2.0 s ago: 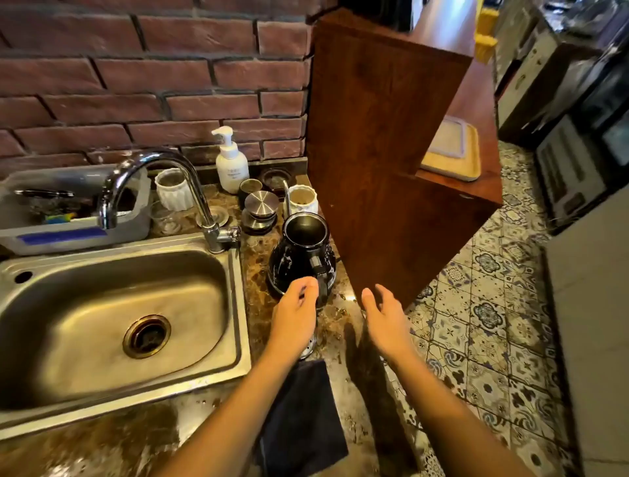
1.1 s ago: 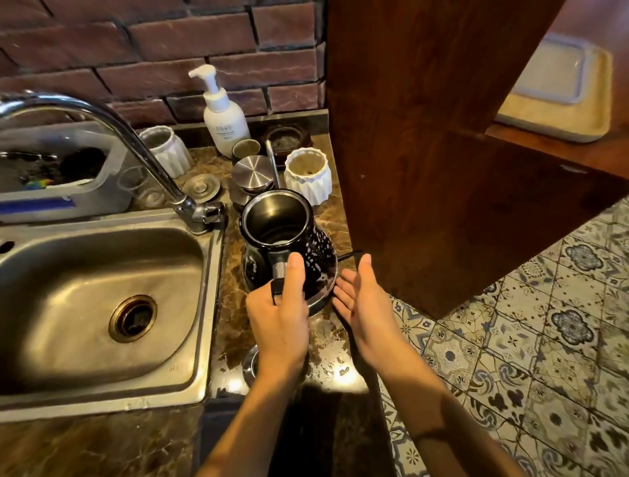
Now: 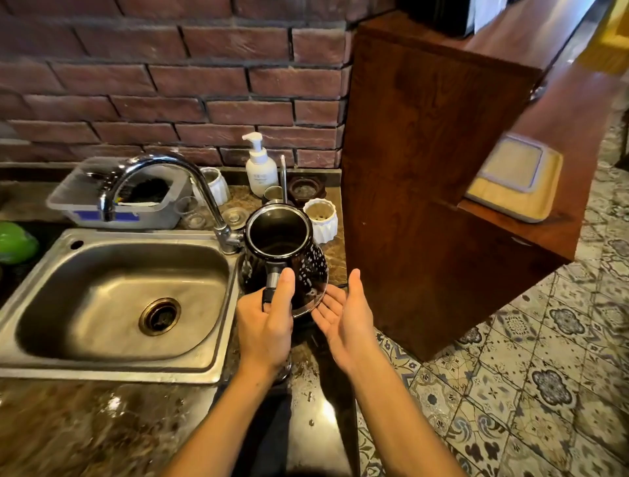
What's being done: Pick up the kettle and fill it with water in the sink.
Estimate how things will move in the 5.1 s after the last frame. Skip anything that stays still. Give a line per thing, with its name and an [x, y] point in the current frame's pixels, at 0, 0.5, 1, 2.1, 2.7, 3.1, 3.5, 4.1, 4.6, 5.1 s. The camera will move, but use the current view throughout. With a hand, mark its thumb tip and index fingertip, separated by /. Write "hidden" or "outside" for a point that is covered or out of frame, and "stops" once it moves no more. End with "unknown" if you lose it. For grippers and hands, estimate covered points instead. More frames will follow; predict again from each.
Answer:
black gooseneck kettle: [283, 262] [212, 291] outside outside [34, 304] [73, 292] [68, 274] [70, 260] [77, 252] [81, 259]
left hand: [289, 275]/[291, 324] [232, 303]/[239, 372] outside outside [49, 302]/[48, 337] [93, 289]/[84, 321] [77, 266]/[78, 300] [84, 256]/[67, 299] [87, 248]/[74, 292] [79, 260]/[63, 300]
right hand: [351, 270]/[319, 284] [324, 297]/[290, 305] [204, 367]/[178, 367] [110, 349]/[85, 366] [154, 316]/[134, 330] [176, 312]/[158, 322] [183, 286]/[180, 292] [229, 232]/[234, 249] [250, 240]/[250, 241] [252, 239]/[248, 238]

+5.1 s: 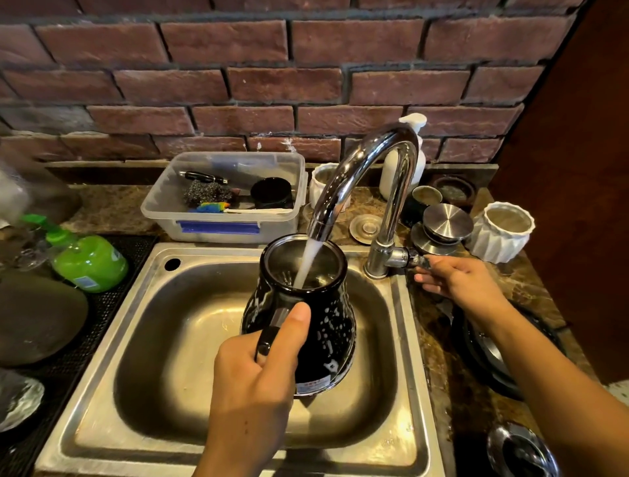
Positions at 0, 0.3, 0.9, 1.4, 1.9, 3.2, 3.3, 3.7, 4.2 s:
black gooseneck kettle: [302, 313] [296, 314] [292, 315] [303, 313] [305, 312] [307, 305] [306, 308] [294, 327] [233, 439]
left hand: [308, 318]/[276, 392] [308, 324]/[266, 395] [306, 339]/[272, 402] [313, 330]/[270, 396] [324, 322]/[274, 396] [318, 313]/[290, 388] [315, 313]/[286, 387] [303, 336]/[277, 423] [262, 402]/outside
right hand: [432, 260]/[420, 258] [433, 260]/[420, 260] [434, 260]/[421, 260] [435, 263]/[422, 261] [432, 261]/[421, 262] [424, 256]/[415, 282] [425, 255]/[410, 273] [394, 313]/[399, 292] [367, 366]/[334, 377]

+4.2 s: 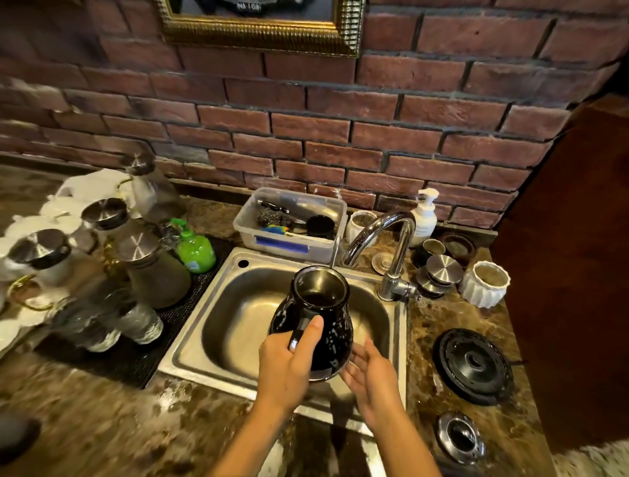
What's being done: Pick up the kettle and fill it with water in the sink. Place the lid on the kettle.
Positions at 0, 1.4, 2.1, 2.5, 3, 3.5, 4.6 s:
black gooseneck kettle: [313, 323] [257, 445] [257, 458] [258, 456] [257, 455] [259, 461] [259, 461]
round metal kettle lid: [460, 438] [460, 438] [460, 438] [460, 438] [460, 438] [460, 438] [447, 432]
left hand: [319, 322]/[322, 366] outside outside outside outside [240, 427]/[235, 435] [445, 405]/[438, 427]
right hand: [365, 343]/[345, 346] [318, 465]/[295, 460] outside/[294, 469] outside/[289, 471] [312, 474]/[293, 467] [364, 465]/[371, 446] [473, 449]/[470, 424]

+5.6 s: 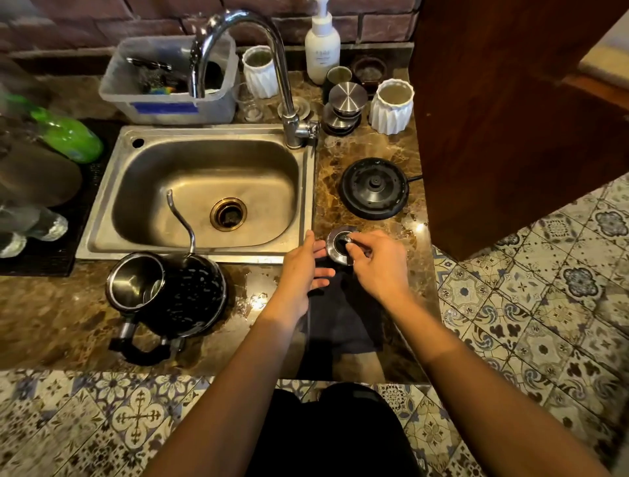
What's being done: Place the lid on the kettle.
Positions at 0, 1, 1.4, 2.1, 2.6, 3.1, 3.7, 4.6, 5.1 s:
round metal kettle lid: [344, 245] [222, 270] [139, 283] [103, 288] [107, 284] [109, 287] [121, 281] [119, 284] [129, 285]
left hand: [310, 231]/[327, 244] [187, 269]/[209, 265] [108, 282]/[132, 270] [78, 290]/[90, 282] [88, 293]/[105, 275] [98, 304]/[97, 268] [109, 300]/[113, 265] [111, 297]/[114, 262] [184, 307]/[187, 287]
right hand: [351, 245]/[348, 235] [232, 267]/[233, 249] [151, 282]/[153, 261] [112, 283]/[115, 266] [114, 282]/[121, 265] [124, 296]/[129, 266] [139, 302]/[150, 274] [138, 303]/[149, 272] [267, 325]/[265, 305]

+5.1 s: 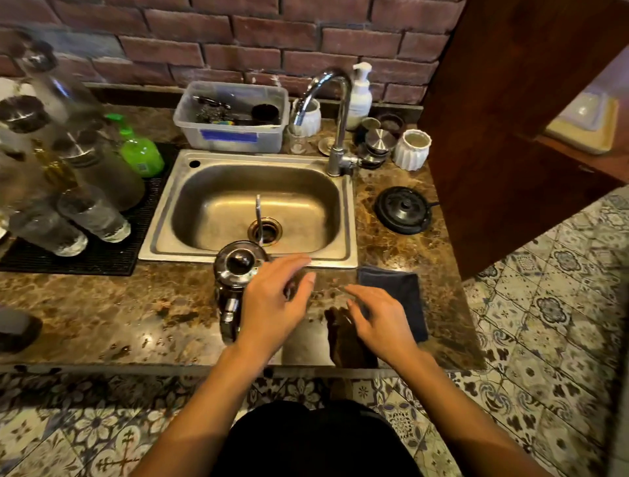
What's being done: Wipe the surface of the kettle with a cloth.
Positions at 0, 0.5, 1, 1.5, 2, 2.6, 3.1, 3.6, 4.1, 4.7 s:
round metal kettle lid: [240, 263] [240, 263] [240, 263] [240, 263] [240, 263] [240, 263] [240, 263] [240, 263] [263, 264] [263, 263]
dark cloth: [395, 298] [395, 298] [391, 298] [416, 298] [403, 301] [338, 299] [305, 293] [282, 293] [277, 299] [262, 289]
left hand: [309, 275]/[309, 260] [404, 327]/[401, 310] [408, 335]/[398, 316] [421, 283]/[422, 278] [417, 276]/[422, 276] [342, 275]/[353, 275] [285, 233]/[292, 228] [270, 219]/[275, 234] [267, 214]/[275, 237] [267, 216]/[267, 235]
right hand: [350, 305]/[345, 290] [435, 348]/[416, 329] [428, 323]/[420, 320] [423, 277]/[419, 276] [403, 308]/[385, 293] [330, 302]/[317, 287] [302, 270]/[290, 269] [305, 262]/[280, 267] [289, 285]/[278, 267] [267, 252]/[256, 245]

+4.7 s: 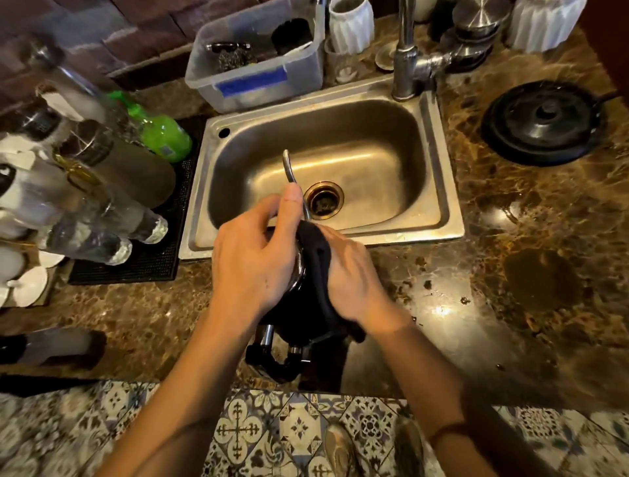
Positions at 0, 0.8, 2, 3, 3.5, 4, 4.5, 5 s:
black gooseneck kettle: [288, 305] [286, 303] [307, 298] [302, 295] [301, 300] [312, 298] [302, 294] [302, 294]
round metal kettle lid: [295, 266] [295, 266] [299, 266] [309, 256] [310, 258] [308, 262] [298, 266] [298, 266]
dark cloth: [318, 285] [313, 289] [329, 271] [326, 295] [321, 290] [319, 251] [349, 247] [248, 223]
left hand: [285, 180]/[302, 211] [285, 180]/[314, 204] [255, 179]/[310, 204] [258, 180]/[304, 205] [257, 177]/[301, 211] [257, 175]/[299, 199] [266, 189]/[284, 179] [214, 76]/[244, 123]
right hand: [311, 236]/[297, 226] [320, 278]/[322, 239] [318, 239]/[310, 235] [317, 308]/[335, 267] [312, 304]/[329, 263] [314, 222]/[298, 246] [361, 183]/[345, 200] outside/[259, 110]

